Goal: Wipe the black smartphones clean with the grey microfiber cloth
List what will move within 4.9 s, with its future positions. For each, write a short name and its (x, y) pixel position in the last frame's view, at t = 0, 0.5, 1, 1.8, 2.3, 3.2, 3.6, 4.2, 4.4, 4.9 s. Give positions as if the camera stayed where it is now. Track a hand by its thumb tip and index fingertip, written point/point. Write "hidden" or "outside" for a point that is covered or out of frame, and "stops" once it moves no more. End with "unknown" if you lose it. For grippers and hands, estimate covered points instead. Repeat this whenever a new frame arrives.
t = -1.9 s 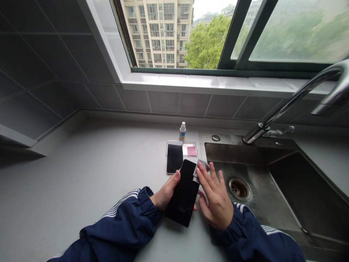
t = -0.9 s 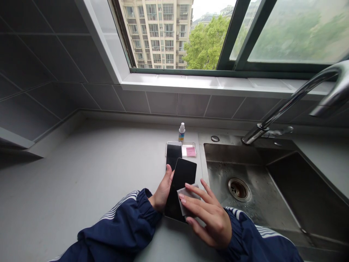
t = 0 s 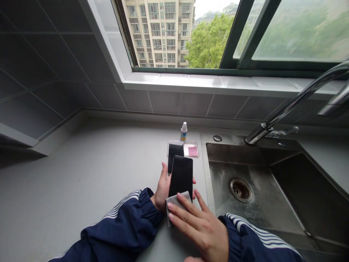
black smartphone: (181, 186) (187, 196) (182, 187) (181, 186) (188, 197) (182, 187) (184, 190) (178, 178) (181, 179) (186, 177)
grey microfiber cloth: (178, 206) (193, 182) (180, 205) (181, 206) (189, 188) (199, 180) (202, 187) (197, 203) (196, 210) (196, 210)
left hand: (166, 163)/(197, 177) (175, 171)/(199, 173) (168, 164)/(193, 168) (168, 164)/(197, 181) (177, 173)/(204, 182) (173, 166)/(199, 180) (174, 167)/(201, 188) (166, 162)/(192, 172) (173, 164)/(189, 167) (184, 175)/(190, 162)
right hand: outside/(170, 216) (189, 215)/(187, 183) (181, 248)/(173, 211) outside/(173, 218) (186, 224)/(182, 191) (202, 194)/(199, 175) (203, 192)/(201, 182) (199, 192)/(197, 197) (195, 192)/(194, 206) (195, 191)/(194, 197)

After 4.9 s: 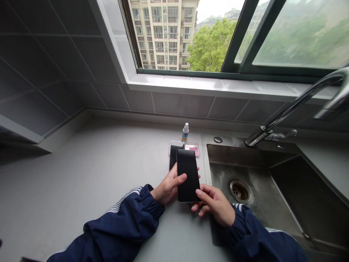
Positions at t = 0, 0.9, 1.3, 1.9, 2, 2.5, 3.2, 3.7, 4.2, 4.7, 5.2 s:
black smartphone: (188, 175) (190, 165) (193, 165) (195, 164) (194, 164) (199, 152) stops
black smartphone with pale pink edge: (174, 155) (174, 155) (176, 159) (177, 159) (177, 159) (173, 151) (176, 158) (189, 174) (193, 181) (193, 185) (192, 187)
grey microfiber cloth: (197, 207) (197, 207) (197, 207) (197, 207) (197, 207) (197, 207) (200, 203) (216, 185) (217, 182) (208, 183) (202, 174)
left hand: (186, 174)/(192, 162) (178, 165)/(173, 148) (177, 159)/(167, 142) (178, 158)/(164, 145) (179, 159)/(167, 146) (173, 153)/(173, 148) (160, 150)/(183, 151) (173, 160)/(200, 172) (178, 163)/(203, 178) (181, 165)/(205, 178) (181, 164)/(203, 171)
right hand: (196, 190)/(195, 195) (198, 169)/(202, 173) (198, 169)/(198, 161) (193, 179)/(199, 159) (193, 178)/(199, 159) (199, 175)/(203, 162) (198, 196)/(202, 190) (216, 169)/(222, 176) (221, 181)/(215, 182) (208, 180)/(205, 170) (195, 189)/(194, 170)

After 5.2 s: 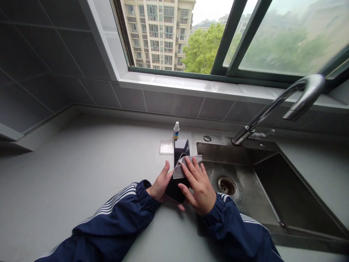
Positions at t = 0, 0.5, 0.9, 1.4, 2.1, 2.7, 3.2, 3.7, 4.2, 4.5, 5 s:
black smartphone with pale pink edge: (178, 180) (176, 167) (174, 165) (180, 181) (180, 175) (180, 179) (179, 178) (177, 171) (176, 170) (174, 168) (177, 169)
grey microfiber cloth: (185, 167) (175, 174) (172, 180) (180, 174) (179, 173) (181, 171) (183, 165) (180, 173) (174, 189) (174, 188) (173, 184)
left hand: (170, 161)/(191, 167) (160, 158)/(184, 162) (158, 157)/(184, 159) (169, 161)/(190, 168) (167, 160)/(190, 165) (170, 163)/(189, 164) (168, 161)/(192, 165) (163, 158)/(187, 162) (162, 157)/(183, 159) (161, 156)/(183, 159) (163, 158)/(186, 162)
right hand: (182, 184)/(182, 166) (173, 198)/(171, 175) (172, 211)/(167, 188) (178, 192)/(177, 170) (174, 200)/(173, 174) (180, 189)/(179, 167) (189, 178)/(189, 159) (188, 184)/(184, 168) (180, 206)/(174, 188) (177, 210)/(169, 191) (170, 209)/(166, 183)

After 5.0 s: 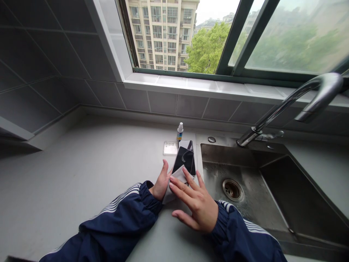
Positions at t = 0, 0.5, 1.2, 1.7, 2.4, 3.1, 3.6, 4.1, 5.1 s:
black smartphone with pale pink edge: (181, 170) (186, 177) (187, 181) (184, 172) (184, 172) (187, 178) (185, 172) (182, 166) (185, 172)
grey microfiber cloth: (177, 186) (188, 169) (192, 166) (181, 175) (186, 167) (195, 161) (191, 163) (183, 175) (185, 174)
left hand: (167, 159)/(190, 164) (177, 168)/(196, 177) (183, 173)/(196, 196) (168, 161)/(193, 168) (171, 162)/(193, 170) (177, 168)/(196, 174) (173, 164)/(191, 166) (168, 159)/(186, 161) (168, 161)/(193, 168)
right hand: (174, 212)/(170, 185) (187, 187)/(187, 166) (192, 182)/(197, 160) (180, 200)/(177, 175) (191, 183)/(190, 164) (194, 179)/(204, 158) (184, 188)/(188, 164) (181, 197)/(177, 179) (179, 201)/(176, 177)

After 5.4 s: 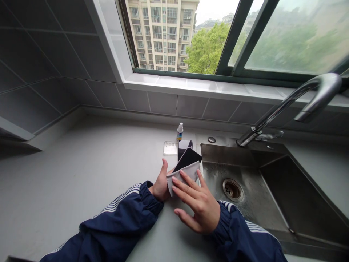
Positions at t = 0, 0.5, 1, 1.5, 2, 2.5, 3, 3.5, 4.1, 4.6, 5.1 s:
black smartphone with pale pink edge: (185, 170) (187, 178) (188, 182) (181, 168) (183, 167) (185, 175) (186, 177) (185, 170) (187, 180) (186, 180) (182, 168)
grey microfiber cloth: (182, 178) (195, 168) (202, 162) (182, 178) (180, 180) (189, 167) (199, 161) (184, 177) (197, 164) (198, 164) (180, 179)
left hand: (166, 159)/(192, 164) (180, 170)/(195, 173) (181, 170)/(197, 185) (172, 161)/(193, 168) (175, 164)/(195, 177) (177, 165)/(194, 171) (177, 166)/(195, 184) (169, 161)/(193, 167) (177, 169)/(198, 180) (176, 167)/(197, 176) (169, 159)/(191, 166)
right hand: (180, 209)/(172, 188) (185, 190)/(185, 169) (193, 180)/(198, 160) (178, 208)/(173, 186) (177, 208)/(170, 186) (186, 186)/(186, 167) (192, 181)/(193, 161) (174, 211)/(171, 182) (190, 183)/(190, 164) (188, 185)/(189, 165) (175, 212)/(171, 186)

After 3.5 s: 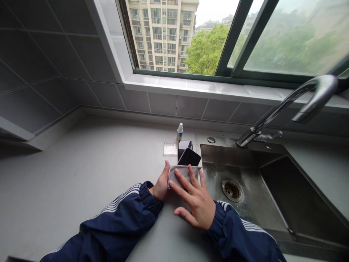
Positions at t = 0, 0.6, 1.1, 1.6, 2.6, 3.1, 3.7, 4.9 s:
black smartphone with pale pink edge: (185, 170) (187, 180) (186, 180) (182, 168) (187, 180) (183, 168) (186, 178) (185, 169)
grey microfiber cloth: (184, 177) (197, 164) (198, 164) (179, 179) (199, 162) (183, 177) (195, 164) (182, 177)
left hand: (169, 161)/(193, 167) (177, 169)/(197, 180) (176, 167)/(197, 176) (169, 159)/(191, 166) (177, 166)/(198, 178) (170, 160)/(192, 167) (177, 166)/(195, 170) (170, 161)/(193, 169)
right hand: (174, 211)/(171, 182) (190, 183)/(189, 164) (188, 185)/(189, 165) (175, 212)/(171, 186) (188, 184)/(194, 162) (171, 214)/(171, 181) (186, 186)/(190, 165) (172, 212)/(172, 181)

